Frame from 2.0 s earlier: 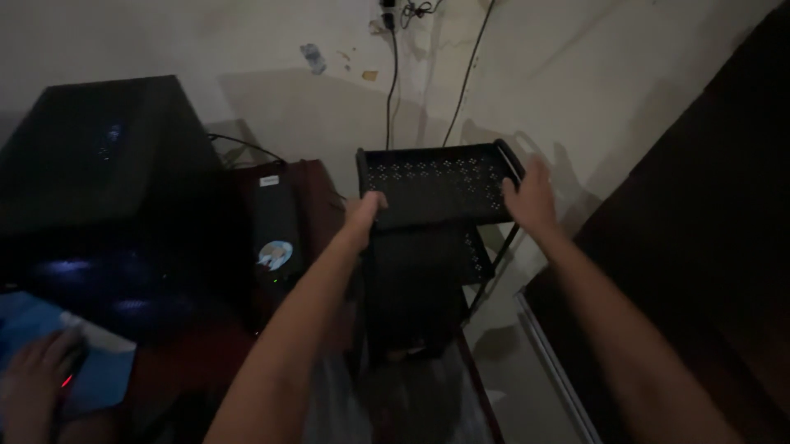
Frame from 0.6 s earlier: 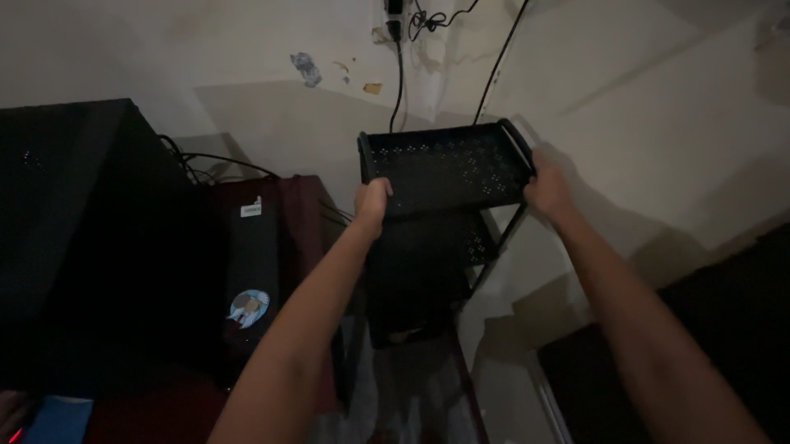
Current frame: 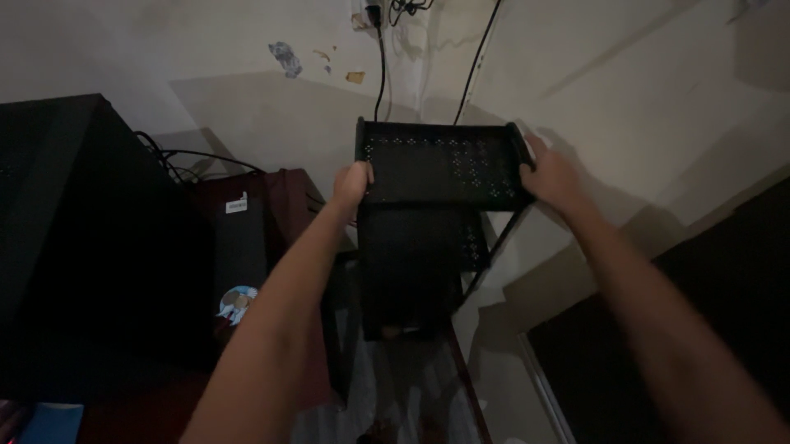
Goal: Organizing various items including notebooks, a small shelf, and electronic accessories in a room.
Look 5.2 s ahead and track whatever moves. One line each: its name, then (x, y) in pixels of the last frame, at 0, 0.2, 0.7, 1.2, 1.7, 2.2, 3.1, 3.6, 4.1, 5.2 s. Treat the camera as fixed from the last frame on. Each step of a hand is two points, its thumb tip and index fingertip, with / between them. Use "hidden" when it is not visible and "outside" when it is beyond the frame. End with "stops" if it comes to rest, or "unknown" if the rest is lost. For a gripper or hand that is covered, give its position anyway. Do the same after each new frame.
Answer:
black tiered shelf rack: (430, 216) (434, 226) (424, 219) (421, 216) (417, 213) (418, 207) (415, 203) (409, 202) (428, 219) (438, 202)
left hand: (369, 173)/(366, 182) (371, 175)/(366, 182) (371, 180)/(365, 191) (376, 184)/(369, 192) (371, 174)/(364, 183) (369, 171)/(364, 176) (367, 168)/(361, 176) (353, 157)/(311, 137) (421, 190)/(411, 159) (525, 285)/(541, 262)
right hand: (525, 169)/(531, 135) (528, 169)/(529, 142) (508, 168)/(503, 157) (508, 174)/(504, 147) (493, 186)/(480, 166) (483, 183)/(480, 177) (487, 180)/(478, 175) (467, 187)/(463, 153) (475, 197)/(474, 162) (583, 299)/(591, 262)

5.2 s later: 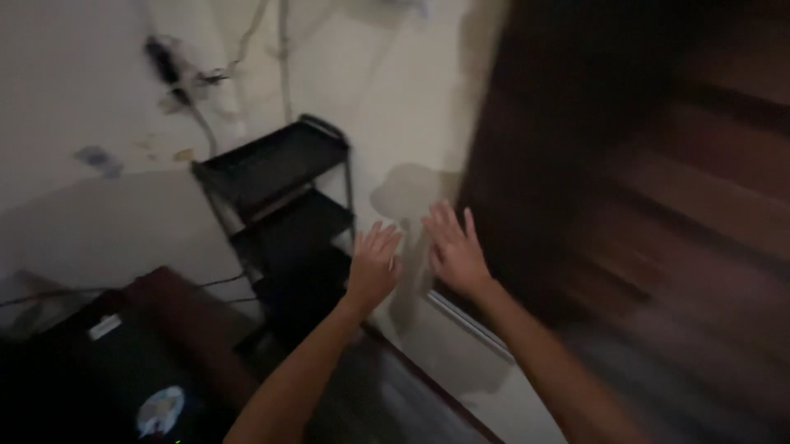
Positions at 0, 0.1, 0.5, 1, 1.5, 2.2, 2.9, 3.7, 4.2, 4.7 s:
left hand: (394, 259)/(397, 234) (418, 277)/(423, 244) (533, 336)/(545, 308) outside outside outside outside outside outside outside
right hand: (436, 248)/(426, 217) (457, 264)/(447, 232) (578, 352)/(583, 311) outside outside outside outside outside outside outside

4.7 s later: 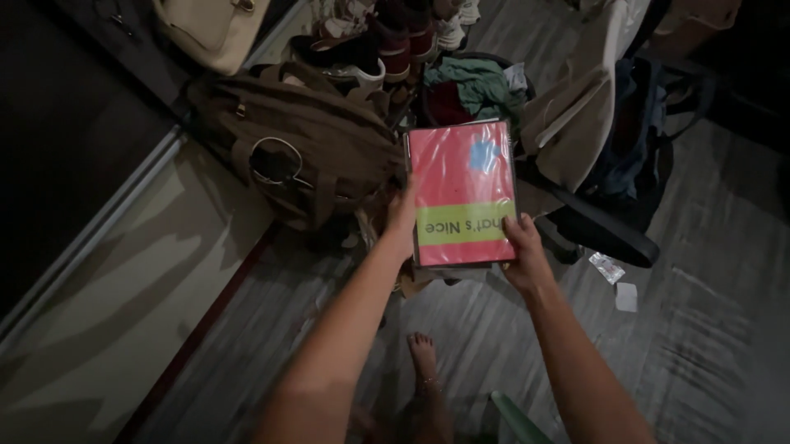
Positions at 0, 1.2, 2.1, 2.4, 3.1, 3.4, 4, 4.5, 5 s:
red "That's Nice" notebook stack: (460, 195) (507, 192) (405, 210) (397, 215) (380, 215) (391, 217) (369, 217) (347, 237) hidden
gray plastic-covered spiral notebook: hidden (452, 225) (452, 225) (462, 219) (484, 190) (461, 155) (401, 216) (380, 213) (368, 203)
orange steno pad: hidden hidden (486, 192) (486, 192) (486, 192) (486, 192) (486, 192) (466, 203) (470, 188)
left hand: (420, 181)/(424, 184) (426, 177)/(410, 183) (377, 203)/(377, 195) (369, 205)/(369, 197) (352, 205)/(353, 200) (358, 207)/(362, 207) (379, 198)/(387, 200) (367, 221)/(364, 209) (363, 219)/(360, 208)
right hand: (510, 218)/(509, 216) (549, 222)/(546, 208) (477, 244)/(486, 253) (465, 257)/(476, 266) (523, 200)/(526, 194) (521, 193)/(519, 179) (465, 238)/(467, 222) (467, 236)/(488, 232) (497, 205)/(501, 205)

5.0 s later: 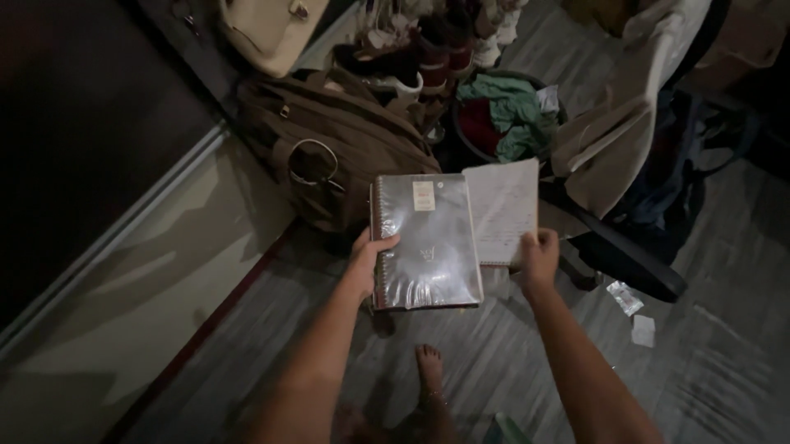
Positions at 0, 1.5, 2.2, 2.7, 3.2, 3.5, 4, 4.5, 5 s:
gray plastic-covered spiral notebook: (426, 241) (31, 437) outside outside outside outside (22, 413) outside outside
orange steno pad: (501, 213) (201, 250) (160, 272) (127, 293) (101, 300) (25, 353) outside (90, 275) (145, 334)
left hand: (396, 237)/(394, 225) (145, 309)/(146, 293) (118, 329)/(123, 318) (76, 351)/(84, 336) (63, 344)/(81, 330) (78, 342)/(106, 320) (31, 365)/(48, 343) (12, 372)/(28, 352) (37, 337)/(46, 311)
right hand: (527, 233)/(532, 233) (266, 214)/(259, 200) (173, 257)/(201, 242) (143, 276)/(162, 255) (178, 344)/(109, 287) (131, 383)/(81, 316) outside outside outside

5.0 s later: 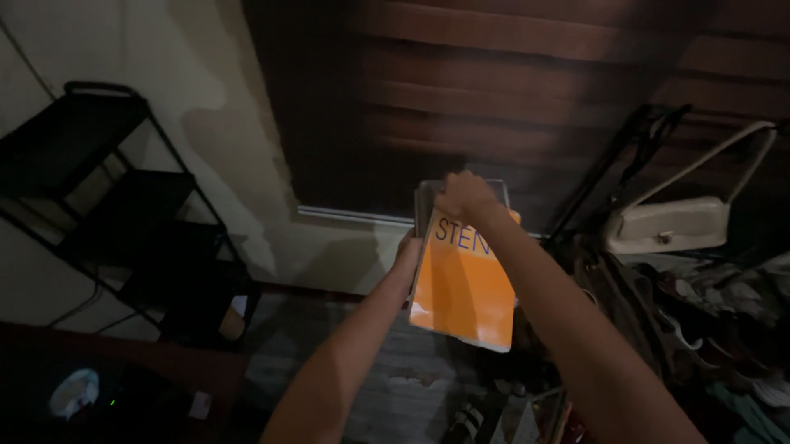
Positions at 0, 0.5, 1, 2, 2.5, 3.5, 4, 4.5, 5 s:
gray plastic-covered spiral notebook: (427, 210) (402, 228) (339, 222) hidden hidden hidden hidden hidden hidden
orange steno pad: (467, 277) (450, 262) (391, 249) (233, 216) (120, 155) (28, 133) (9, 123) (34, 94) (113, 151)
left hand: (433, 231)/(438, 225) (409, 251)/(419, 249) (338, 241)/(359, 237) (196, 230)/(164, 217) (77, 173)/(45, 151) outside outside outside/(7, 134) (82, 181)/(81, 179)
right hand: (442, 199)/(451, 198) (425, 206)/(431, 183) (414, 221)/(406, 225) (251, 187)/(251, 197) (156, 129)/(144, 147) (68, 141)/(94, 152) (55, 126)/(78, 136) (95, 98)/(74, 85) (198, 132)/(180, 127)

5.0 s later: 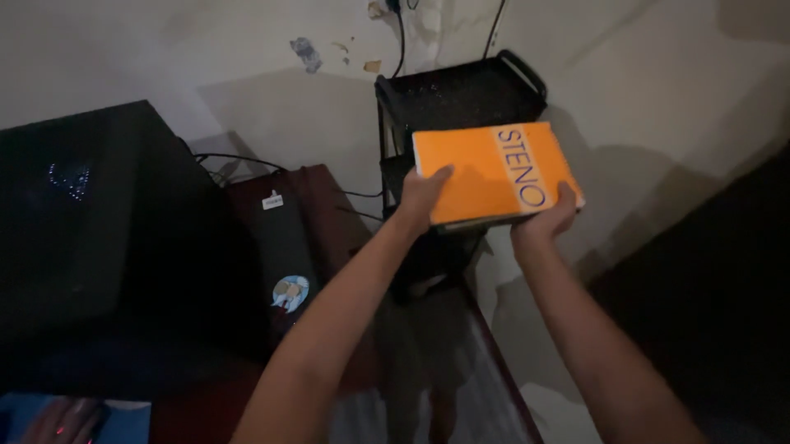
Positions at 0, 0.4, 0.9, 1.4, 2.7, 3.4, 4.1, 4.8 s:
orange steno pad: (494, 173) (477, 210) (439, 179) (437, 162) (444, 160) (444, 160) hidden hidden
left hand: (450, 166)/(450, 161) (440, 212)/(441, 211) (410, 198)/(400, 205) (393, 154)/(397, 156) (452, 235)/(456, 220) (508, 321)/(500, 318) outside outside
right hand: (563, 183)/(552, 166) (535, 225)/(522, 211) (484, 188)/(479, 184) (474, 178)/(469, 176) (475, 225)/(485, 241) (558, 360)/(592, 342) outside outside

